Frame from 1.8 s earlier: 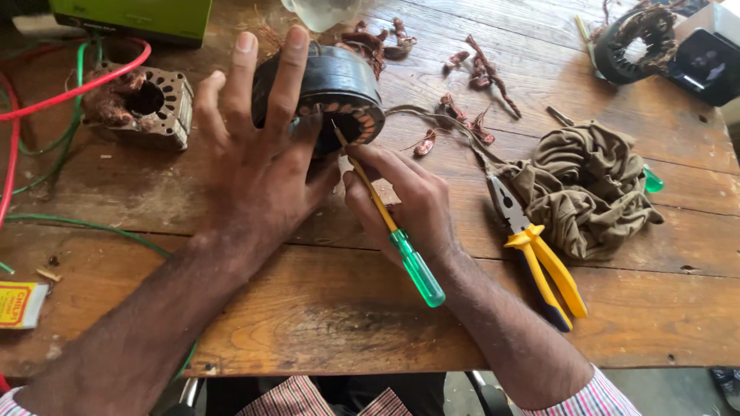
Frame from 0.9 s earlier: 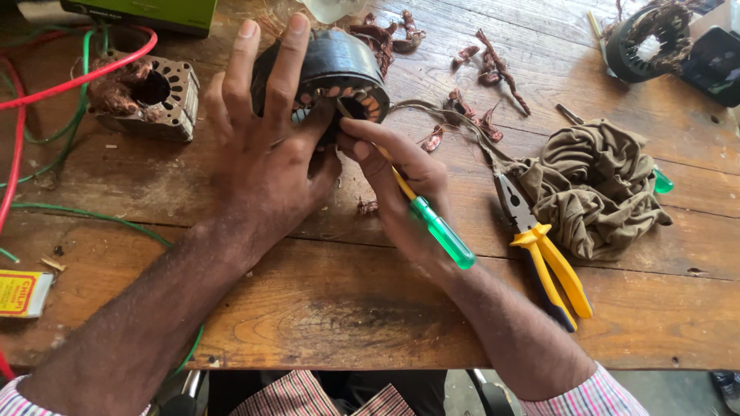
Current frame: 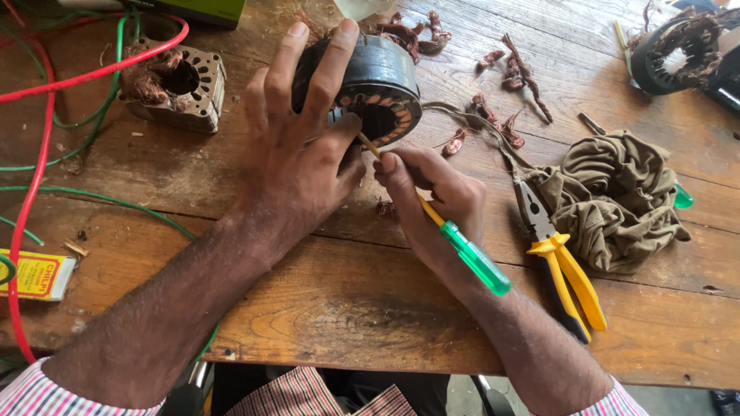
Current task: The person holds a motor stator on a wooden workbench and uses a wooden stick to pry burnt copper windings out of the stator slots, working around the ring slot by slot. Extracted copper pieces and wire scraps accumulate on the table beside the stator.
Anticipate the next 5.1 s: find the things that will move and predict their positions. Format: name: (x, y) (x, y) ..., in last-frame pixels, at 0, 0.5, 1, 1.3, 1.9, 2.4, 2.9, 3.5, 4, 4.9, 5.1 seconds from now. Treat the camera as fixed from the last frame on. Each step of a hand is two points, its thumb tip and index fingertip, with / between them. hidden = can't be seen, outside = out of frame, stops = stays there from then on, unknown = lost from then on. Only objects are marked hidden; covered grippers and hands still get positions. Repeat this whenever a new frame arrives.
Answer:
large black motor stator with copper windings: (358, 88) (358, 87) (358, 88) (358, 85) (359, 89) (360, 87) (360, 88) (360, 87) (358, 90) (344, 84) (340, 81)
screwdriver with green handle and yellow shaft: (442, 224) (437, 234) (437, 228) (458, 201) (456, 240) (467, 239) (469, 239) (467, 239) (464, 239) (454, 241) (451, 243)
left hand: (367, 145)/(352, 117) (356, 142)/(343, 114) (360, 151)/(358, 116) (365, 146)/(361, 114) (356, 148)/(361, 100) (354, 137)/(365, 102) (353, 145)/(372, 108) (350, 139)/(345, 126) (349, 115)/(359, 104) (341, 136)/(320, 139) (338, 127)/(330, 126)
right hand: (387, 161)/(389, 152) (388, 175)/(387, 156) (389, 171)/(384, 150) (405, 147)/(392, 129) (402, 185)/(391, 168) (409, 178)/(399, 163) (411, 175)/(400, 160) (411, 174)/(401, 159) (413, 171)/(404, 156) (404, 177)/(400, 160) (403, 180)/(401, 160)

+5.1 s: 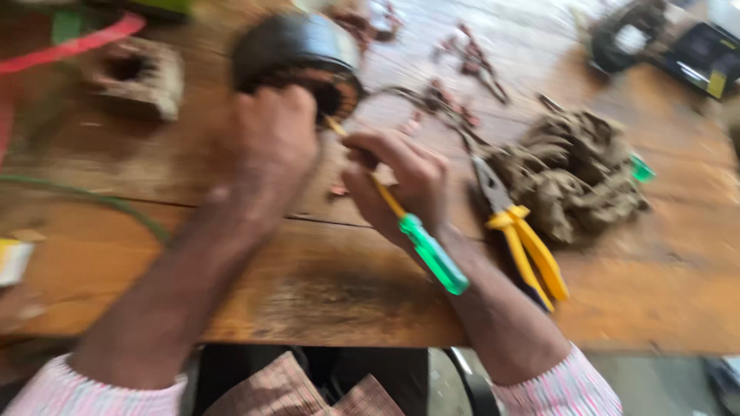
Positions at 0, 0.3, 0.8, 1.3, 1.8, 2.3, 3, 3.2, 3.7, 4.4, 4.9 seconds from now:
screwdriver with green handle and yellow shaft: (404, 217) (402, 216) (405, 221) (404, 223) (403, 227) (428, 220) (400, 223) (397, 225) (391, 220) (384, 233) (390, 230)
left hand: (299, 115)/(291, 115) (297, 136)/(290, 124) (290, 124)/(264, 136) (302, 130)/(268, 134) (321, 117)/(310, 103) (322, 150)/(295, 111) (296, 131)/(284, 127) (297, 129)/(287, 128) stops
right hand: (354, 158)/(349, 137) (356, 151)/(351, 133) (356, 156)/(352, 134) (354, 160)/(346, 141) (354, 162)/(348, 140) (376, 152)/(368, 136) (345, 177)/(335, 157) (344, 179)/(333, 157) (340, 174)/(322, 150) (337, 184)/(320, 162) (338, 179)/(324, 159)

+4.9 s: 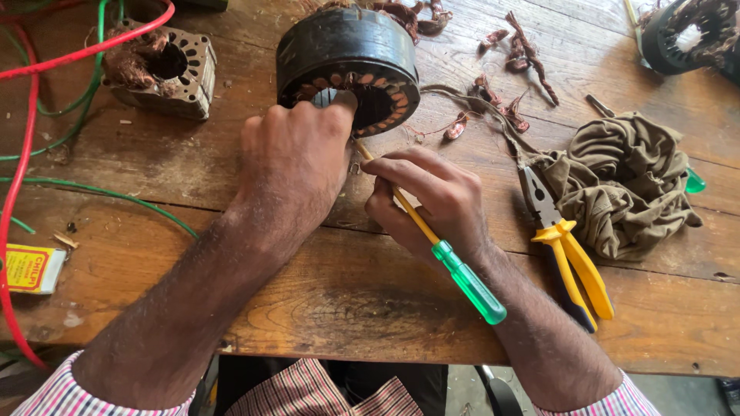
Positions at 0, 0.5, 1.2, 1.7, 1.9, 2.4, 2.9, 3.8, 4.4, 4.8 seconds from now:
large black motor stator with copper windings: (348, 73) (349, 72) (349, 72) (349, 73) (349, 73) (349, 72) (349, 73) (345, 74) (332, 69) (332, 70)
screwdriver with green handle and yellow shaft: (436, 243) (436, 242) (441, 245) (443, 240) (442, 233) (435, 224) (440, 230) (446, 222) (428, 223) (431, 224)
left hand: (338, 128)/(328, 125) (339, 128)/(331, 122) (343, 132)/(330, 128) (341, 132)/(329, 127) (340, 134)/(326, 128) (341, 138)/(329, 133) (341, 133)/(330, 126) (331, 134)/(328, 130) (346, 143)/(314, 128) (333, 146)/(310, 136)
right hand: (381, 186)/(369, 165) (380, 185)/(369, 165) (390, 175)/(380, 155) (388, 178)/(376, 157) (387, 174)/(377, 154) (384, 167)/(374, 146) (389, 171)/(379, 150) (387, 160)/(376, 143) (384, 166)/(371, 140) (384, 167)/(372, 140)

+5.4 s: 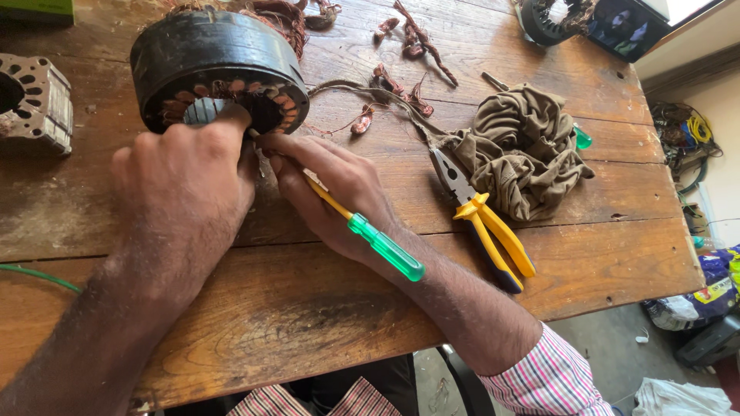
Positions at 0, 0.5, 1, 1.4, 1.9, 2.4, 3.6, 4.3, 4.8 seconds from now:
screwdriver with green handle and yellow shaft: (349, 216) (344, 209) (374, 222) (372, 229) (364, 237) stops
left hand: (235, 161)/(220, 148) (228, 140)/(229, 116) (247, 152)/(226, 141) (231, 141)/(222, 142) (239, 153)/(202, 155) (262, 158)/(218, 112) (237, 153)/(226, 135) (254, 159)/(219, 149) (243, 144)/(224, 141)
right hand: (283, 169)/(266, 135) (272, 149)/(261, 122) (306, 154)/(290, 133) (303, 177)/(288, 154) (292, 183)/(284, 155) (290, 182)/(279, 158) (292, 179)/(280, 159) (296, 189)/(279, 165) (292, 188)/(277, 166)

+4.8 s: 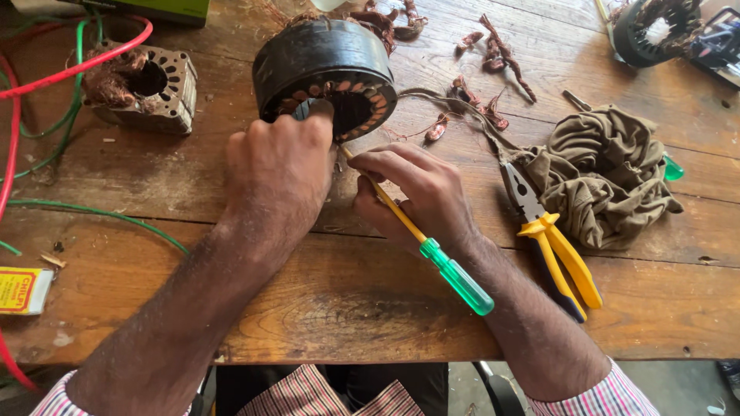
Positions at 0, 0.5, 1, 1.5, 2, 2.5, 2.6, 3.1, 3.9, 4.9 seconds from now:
screwdriver with green handle and yellow shaft: (422, 240) (427, 239) (425, 236) (425, 240) (425, 243) (414, 250) (412, 249) (424, 244) (397, 255) (448, 220)
left hand: (324, 140)/(307, 136) (323, 145)/(314, 140) (324, 148)/(321, 142) (331, 153)/(322, 144) (331, 151)/(321, 143) (327, 147)/(323, 140) (328, 150)/(324, 141) (327, 145)/(324, 141) (332, 150)/(325, 139) (329, 138)/(321, 138)
right hand: (365, 185)/(355, 162) (365, 189)/(356, 165) (364, 186)/(350, 164) (364, 185)/(351, 163) (365, 186)/(351, 164) (362, 193)/(345, 167) (359, 190)/(342, 165) (364, 184)/(352, 166) (362, 194)/(340, 167) (370, 169)/(368, 152)

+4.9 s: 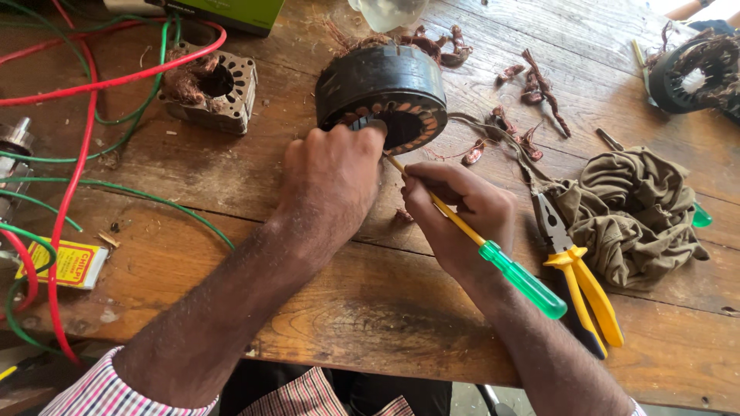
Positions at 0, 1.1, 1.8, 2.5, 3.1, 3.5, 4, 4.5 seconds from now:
large black motor stator with copper windings: (380, 101) (378, 101) (375, 98) (357, 95) (363, 95) (372, 98) stops
screwdriver with green handle and yellow shaft: (481, 243) (473, 244) (463, 245) (441, 246) (449, 246) (455, 249) (454, 241) (450, 235)
left hand: (370, 152)/(361, 151) (379, 164)/(365, 145) (371, 153)/(364, 144) (371, 171)/(351, 143) (368, 157)/(352, 138) (365, 165)/(343, 155) (380, 165)/(361, 135) (367, 156)/(365, 133)
right hand: (410, 185)/(409, 169) (411, 180)/(408, 162) (403, 189)/(403, 165) (398, 184)/(392, 163) (406, 180)/(403, 152) (404, 186)/(403, 161) (402, 181)/(399, 158) (398, 172)/(394, 151)

